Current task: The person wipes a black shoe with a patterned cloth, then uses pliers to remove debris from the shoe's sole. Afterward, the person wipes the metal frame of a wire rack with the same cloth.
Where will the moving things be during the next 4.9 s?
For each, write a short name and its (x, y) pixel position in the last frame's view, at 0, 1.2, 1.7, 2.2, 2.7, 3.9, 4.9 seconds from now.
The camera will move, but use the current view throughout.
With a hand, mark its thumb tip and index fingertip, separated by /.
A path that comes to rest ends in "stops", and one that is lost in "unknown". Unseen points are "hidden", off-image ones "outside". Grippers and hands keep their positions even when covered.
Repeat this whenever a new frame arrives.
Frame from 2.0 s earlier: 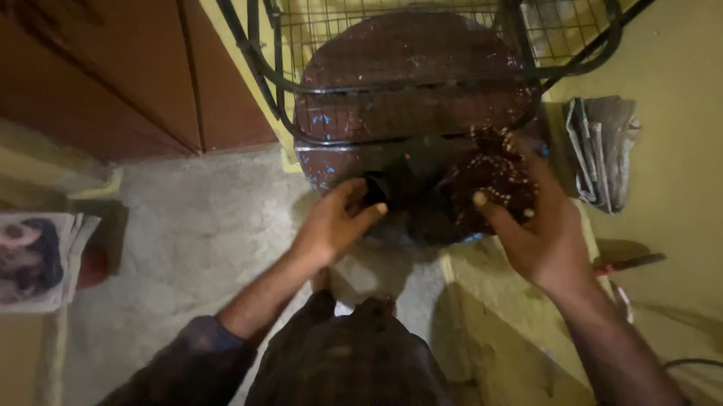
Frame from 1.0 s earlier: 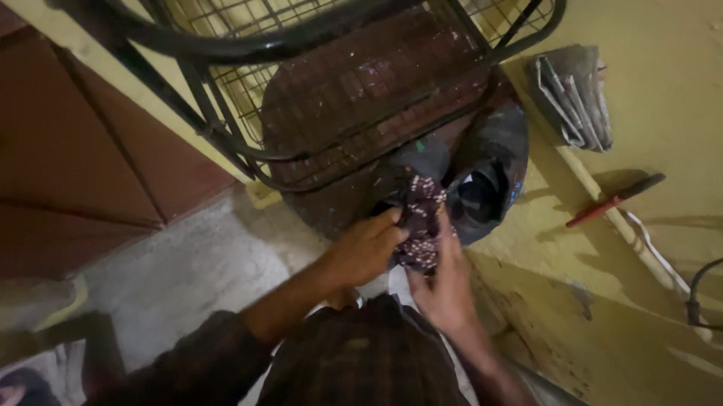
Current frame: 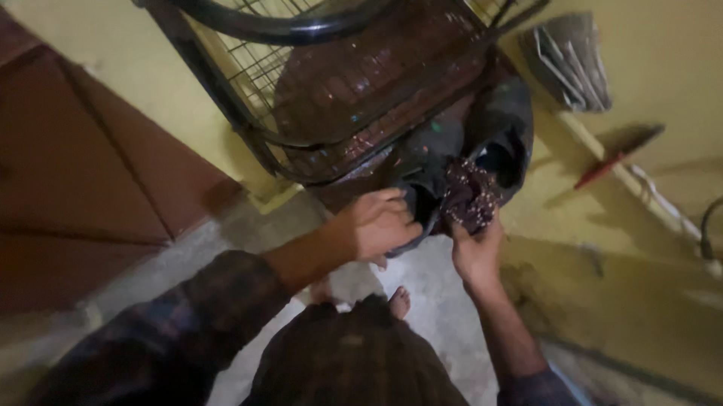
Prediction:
black shoe with paint spots: (423, 175) (413, 162) (405, 186) (417, 149) (406, 161) (297, 239) (402, 257)
maroon patterned cloth: (471, 195) (417, 225) (452, 266) (482, 250) (494, 242) (456, 278) (226, 307)
left hand: (376, 263)/(410, 231) (368, 263)/(387, 230) (369, 268)/(371, 230) (405, 142)/(403, 152) (381, 169)/(383, 169) (283, 281)/(315, 272) (307, 339)/(331, 317)
right hand: (452, 219)/(467, 192) (398, 244)/(434, 214) (443, 279)/(463, 259) (484, 263)/(491, 250) (497, 256)/(501, 238) (454, 279)/(482, 255) (144, 345)/(151, 300)

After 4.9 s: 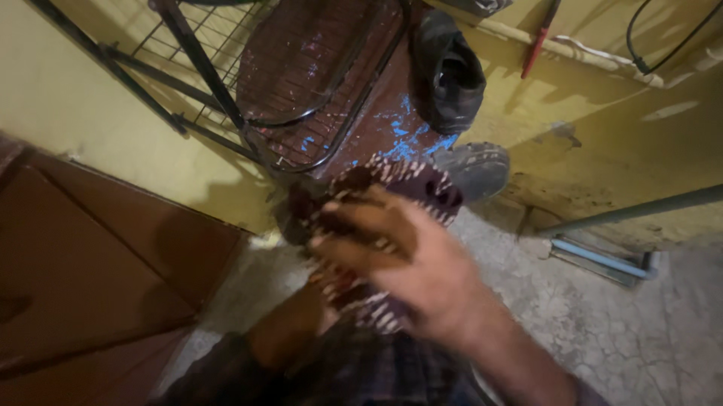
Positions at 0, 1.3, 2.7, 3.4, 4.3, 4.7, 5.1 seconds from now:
black shoe with paint spots: (452, 175) (368, 198) (347, 199) (364, 187) (375, 191) (381, 189) (391, 193)
maroon patterned cloth: (382, 220) (487, 156) (441, 185) (507, 154) (436, 211) (483, 163) (485, 161)
left hand: (414, 282)/(423, 255) (425, 238)/(418, 243) (409, 246)/(417, 239) (386, 231)/(389, 225) (350, 172)/(382, 180) (359, 173)/(390, 165) (361, 183)/(391, 174)
right hand: (334, 287)/(330, 238) (472, 175)/(484, 134) (426, 204)/(456, 159) (485, 172)/(504, 148) (423, 251)/(429, 219) (468, 202)/(484, 155) (483, 196)/(486, 155)

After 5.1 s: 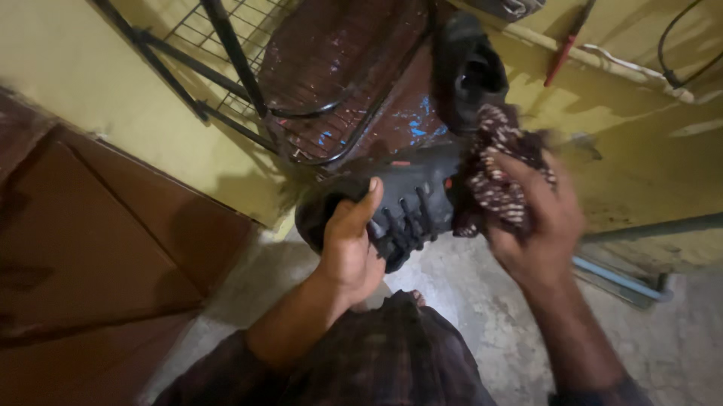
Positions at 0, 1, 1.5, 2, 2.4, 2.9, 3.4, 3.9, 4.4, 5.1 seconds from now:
black shoe with paint spots: (401, 197) (476, 93) (526, 104) (526, 93) (529, 107) (476, 185) (444, 132) (429, 130) (413, 177) (439, 174)
maroon patterned cloth: (503, 171) (464, 221) (602, 144) (619, 114) (610, 131) (519, 113) (522, 256) (462, 295) (535, 162) (410, 125)
left hand: (371, 186)/(402, 178) (368, 134)/(421, 130) (432, 136)/(480, 124) (509, 269)/(479, 223) (511, 218)/(483, 179) (453, 128)/(486, 127) (393, 128)/(432, 115) (370, 139)/(422, 131) (366, 191)/(391, 206) (398, 169)/(448, 172)
right hand: (497, 207)/(504, 166) (456, 238)/(472, 203) (529, 165)/(562, 112) (539, 136)/(595, 77) (530, 138)/(576, 92) (501, 163)/(510, 130) (523, 273)/(526, 250) (471, 322)/(478, 295) (551, 166)/(549, 140) (477, 187)/(449, 176)

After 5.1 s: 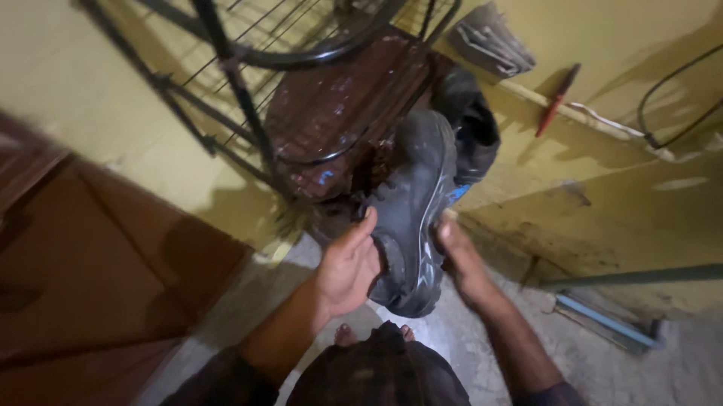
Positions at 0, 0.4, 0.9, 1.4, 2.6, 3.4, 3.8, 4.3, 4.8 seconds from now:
black shoe with paint spots: (413, 212) (458, 166) (488, 117) (488, 122) (541, 55) (529, 62) (507, 73) (497, 100) (497, 130)
red-handled pliers: (558, 100) (558, 100) (558, 100) (558, 100) (603, 70) (635, 31) (663, 38) (592, 171) (564, 210)
left hand: (370, 208)/(418, 213) (458, 201)/(461, 196) (487, 207)/(472, 178) (487, 123)/(485, 154) (532, 68)/(535, 71) (557, 75)/(550, 74) (533, 87)/(524, 88) (523, 127)/(518, 128) (519, 160)/(519, 149)
right hand: (450, 226)/(428, 213) (482, 192)/(435, 195) (515, 117)/(464, 127) (509, 135)/(469, 141) (598, 83)/(605, 86) (623, 32)/(629, 36) (662, 36)/(656, 40) (614, 169)/(596, 171) (566, 197)/(558, 206)

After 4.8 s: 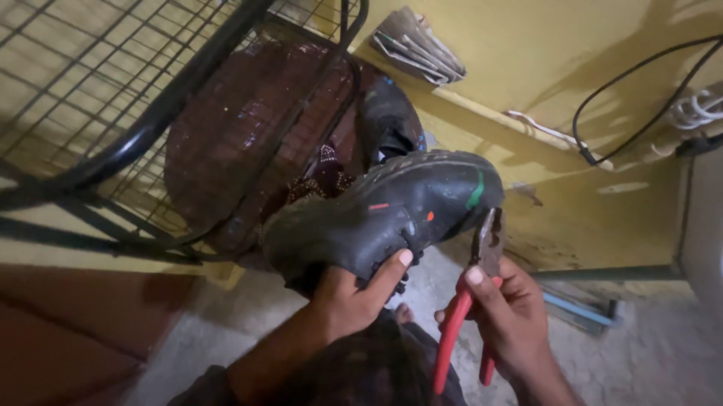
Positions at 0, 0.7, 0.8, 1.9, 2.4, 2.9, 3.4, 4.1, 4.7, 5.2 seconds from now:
black shoe with paint spots: (378, 220) (387, 218) (385, 212) (381, 192) (376, 184) (382, 187) (386, 184) (380, 186) stops
red-handled pliers: (479, 284) (587, 318) (576, 306) (477, 192) (474, 187) (468, 189) (475, 198) (473, 197) (488, 197) (477, 180)
left hand: (406, 257)/(407, 240) (427, 241)/(412, 217) (427, 232)/(411, 215) (415, 215)/(410, 202) (407, 226)/(417, 206) (380, 172)/(416, 178) (412, 199)/(411, 186) (407, 200)/(404, 186) (401, 200)/(405, 196) (401, 197)/(400, 191)
right hand: (475, 275)/(470, 283) (530, 319)/(511, 276) (531, 297)/(511, 254) (460, 195)/(456, 202) (452, 195)/(452, 199) (448, 198)/(444, 207) (458, 209)/(442, 222) (457, 218)/(441, 222) (470, 221)/(463, 224) (483, 202)/(470, 188)

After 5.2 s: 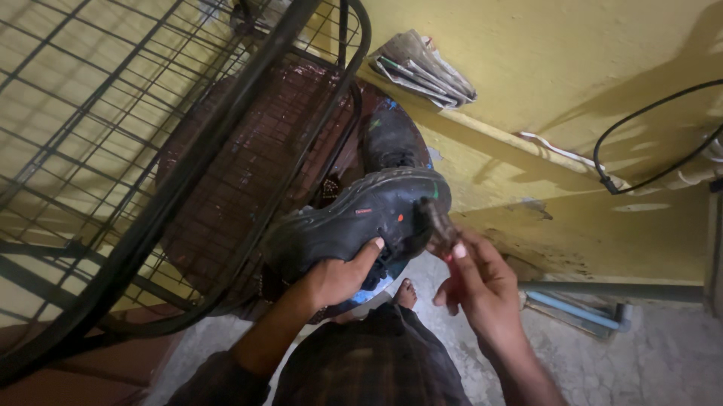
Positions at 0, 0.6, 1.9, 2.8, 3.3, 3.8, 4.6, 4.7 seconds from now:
red-handled pliers: (447, 239) (458, 228) (469, 224) (470, 214) (462, 220) (471, 211) (462, 260) (462, 263)
left hand: (379, 240)/(381, 230) (381, 244)/(382, 228) (376, 233)/(374, 227) (374, 233)/(373, 227) (371, 228)/(370, 216) (375, 229)/(371, 219) stops
right hand: (463, 248)/(452, 229) (463, 243)/(467, 225) (454, 235)/(467, 210) (451, 228)/(467, 205) (450, 230)/(467, 207) (457, 218)/(475, 201) (464, 243)/(465, 264) (468, 244)/(460, 263)

